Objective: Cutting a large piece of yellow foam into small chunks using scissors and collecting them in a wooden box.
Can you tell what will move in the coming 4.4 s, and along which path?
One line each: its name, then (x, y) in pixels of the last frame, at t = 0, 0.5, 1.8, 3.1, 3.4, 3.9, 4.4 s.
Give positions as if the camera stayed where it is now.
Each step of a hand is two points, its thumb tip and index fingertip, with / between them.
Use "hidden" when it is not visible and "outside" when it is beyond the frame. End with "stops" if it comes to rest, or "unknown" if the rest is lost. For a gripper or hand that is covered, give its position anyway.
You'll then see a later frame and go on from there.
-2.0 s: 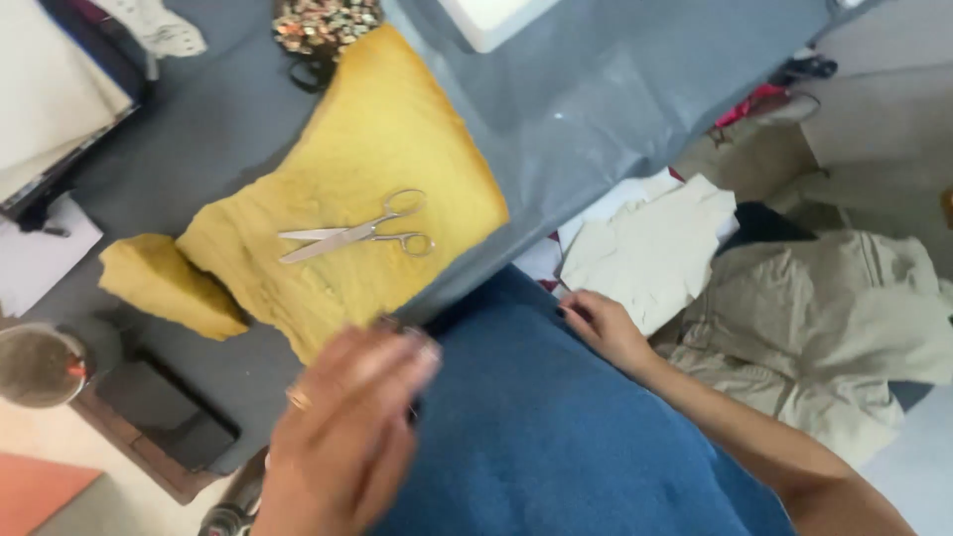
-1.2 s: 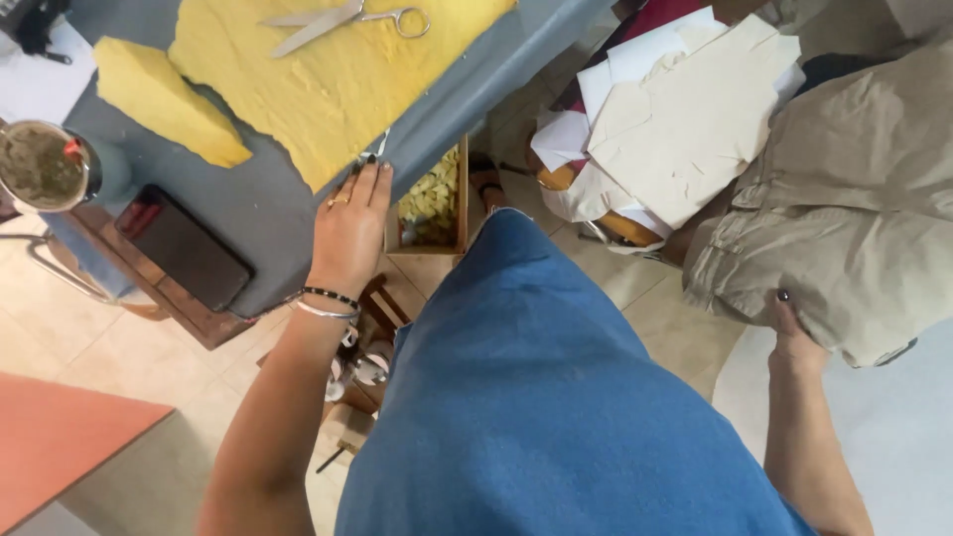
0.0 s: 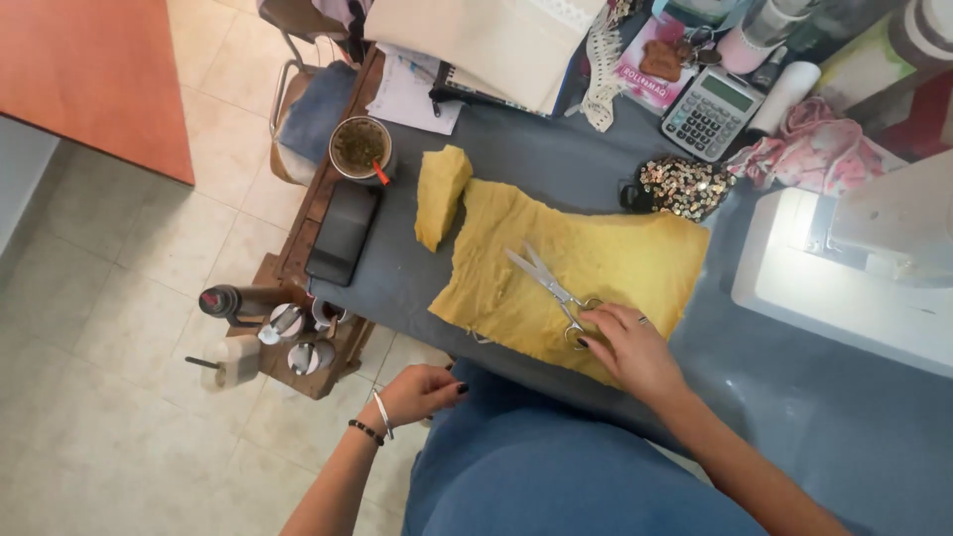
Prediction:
metal scissors: (557, 290) (558, 296) (628, 492) (562, 382) (535, 428) (530, 394) (525, 379)
small yellow foam piece: (441, 192) (441, 192) (441, 192) (400, 421) (500, 412) (512, 393) (507, 374)
left hand: (459, 389)/(460, 398) (421, 310)/(406, 280) (534, 450)/(532, 424) (448, 430)/(436, 401) (490, 424)/(493, 395) (514, 385)/(495, 362) (509, 361)/(499, 351)
right hand: (587, 338)/(580, 313) (580, 333)/(574, 295) (611, 493)/(595, 501) (551, 392)/(555, 386) (529, 462)/(536, 438) (523, 423)/(536, 407) (519, 398)/(531, 399)

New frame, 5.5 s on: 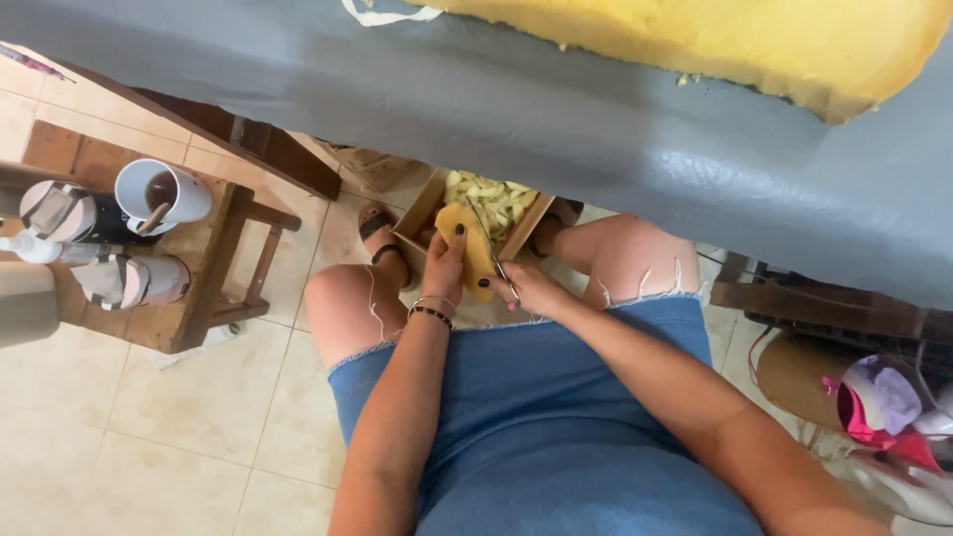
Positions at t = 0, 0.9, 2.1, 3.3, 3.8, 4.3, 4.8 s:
small yellow foam piece: (468, 246) (431, 231) (442, 239) (445, 236) (456, 246) (452, 240) (445, 239)
left hand: (463, 229)/(460, 225) (423, 233)/(392, 234) (419, 241)/(409, 225) (445, 246)/(419, 239) (459, 255)/(442, 230) (452, 251)/(437, 229) (439, 256)/(436, 223)

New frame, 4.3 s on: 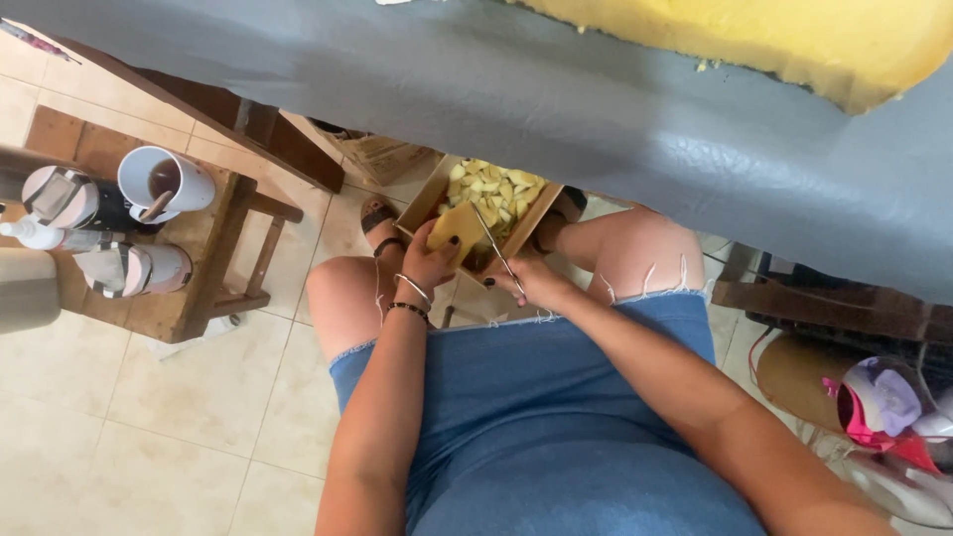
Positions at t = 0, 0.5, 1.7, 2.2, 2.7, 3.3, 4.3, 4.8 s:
small yellow foam piece: (456, 231) (449, 230) (446, 232) (455, 242) (445, 230) (466, 249) (472, 239) (464, 241)
left hand: (456, 243)/(440, 221) (442, 247)/(439, 215) (441, 226)/(430, 219) (459, 232)/(441, 221) (461, 242)/(428, 213) (479, 245)/(462, 223) (478, 263)/(463, 227) (471, 263)/(454, 224)

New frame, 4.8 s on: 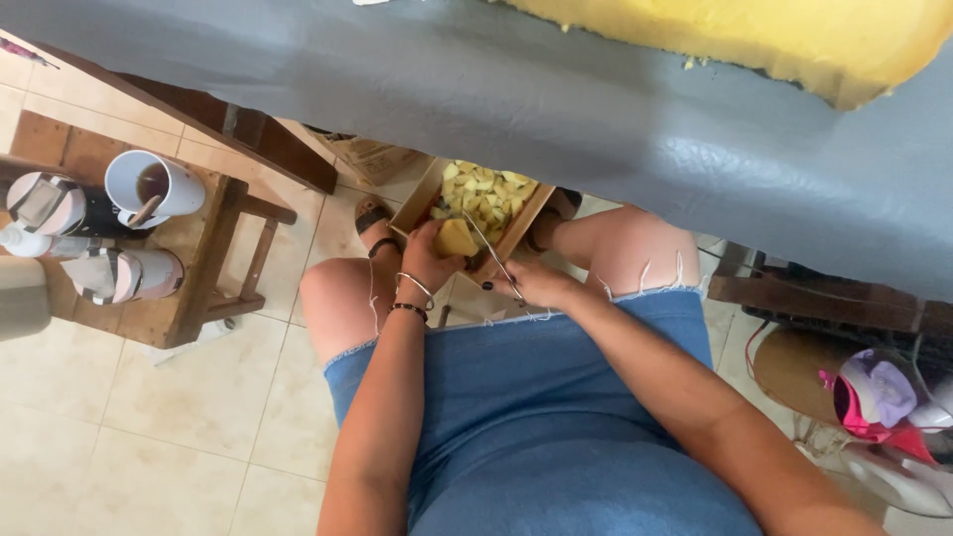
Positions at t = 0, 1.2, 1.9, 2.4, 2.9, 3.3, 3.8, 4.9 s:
left hand: (464, 261)/(445, 222) (468, 249)/(437, 212) (461, 252)/(435, 217) (469, 246)/(444, 209) (453, 241)/(432, 214) (465, 240)/(442, 215) (444, 224)/(444, 217) (449, 233)/(444, 226)

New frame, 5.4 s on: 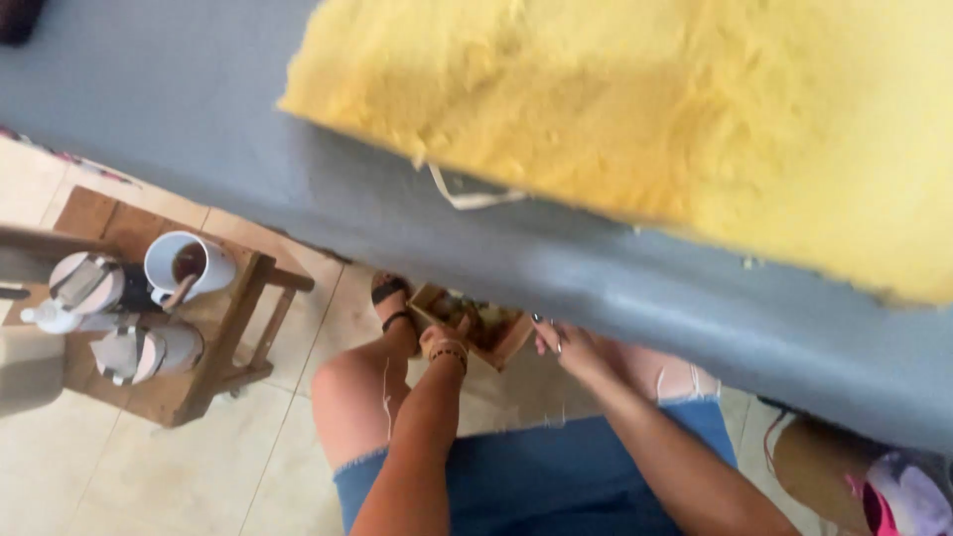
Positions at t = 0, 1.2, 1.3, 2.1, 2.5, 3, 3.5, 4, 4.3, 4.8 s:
metal scissors: (548, 328) (635, 319) (653, 340) (641, 380) (545, 411) (520, 390) (524, 411) (536, 408) (526, 405) (536, 415)
small yellow foam piece: hidden hidden hidden (478, 456) (495, 382) (469, 384) (482, 393) (459, 379) (485, 394) (467, 383)
wooden box of foam chunks: (474, 320) (510, 328) (522, 352) (469, 294) stops
left hand: (447, 364)/(460, 331) (483, 423)/(483, 434) (498, 456)/(500, 469) (500, 477)/(487, 434) (496, 393)/(489, 362) (472, 386)/(465, 360) (486, 400)/(475, 371) (460, 379)/(445, 360) (488, 393)/(474, 379) (463, 385)/(449, 373)
right hand: (534, 319)/(538, 349) (612, 332)/(628, 302) (630, 351)/(654, 320) (617, 445)/(631, 407) (549, 491)/(570, 427) (533, 448)/(558, 427) (528, 486)/(555, 435) (537, 486)/(557, 436) (526, 478)/(555, 423) (541, 493)/(555, 451)

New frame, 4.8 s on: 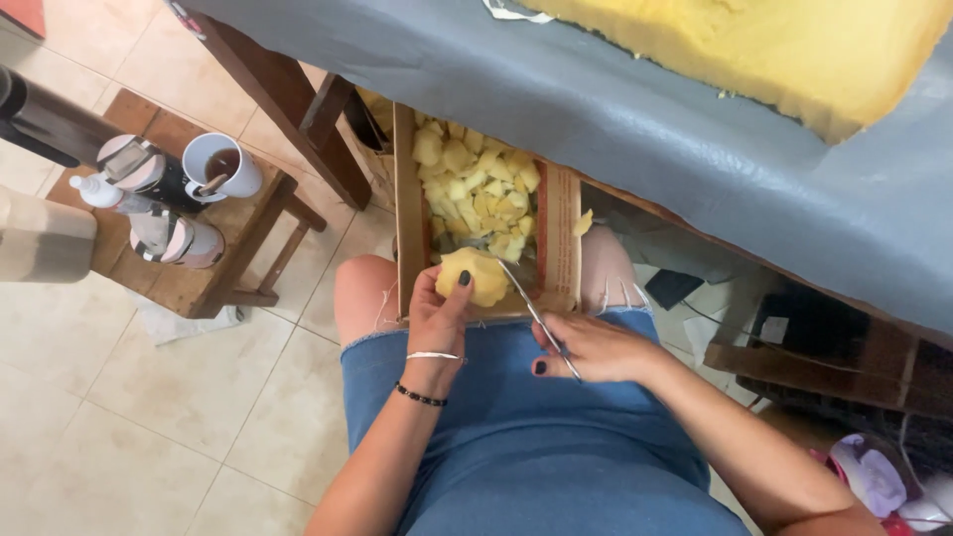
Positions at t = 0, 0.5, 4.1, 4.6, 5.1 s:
metal scissors: (532, 308) (514, 298) hidden hidden (560, 275)
small yellow foam piece: (474, 277) (473, 281) hidden hidden (538, 325)
left hand: (470, 275)/(458, 269) (469, 280)/(457, 271) outside outside outside
right hand: (530, 369)/(545, 345) (506, 352)/(532, 344) unknown

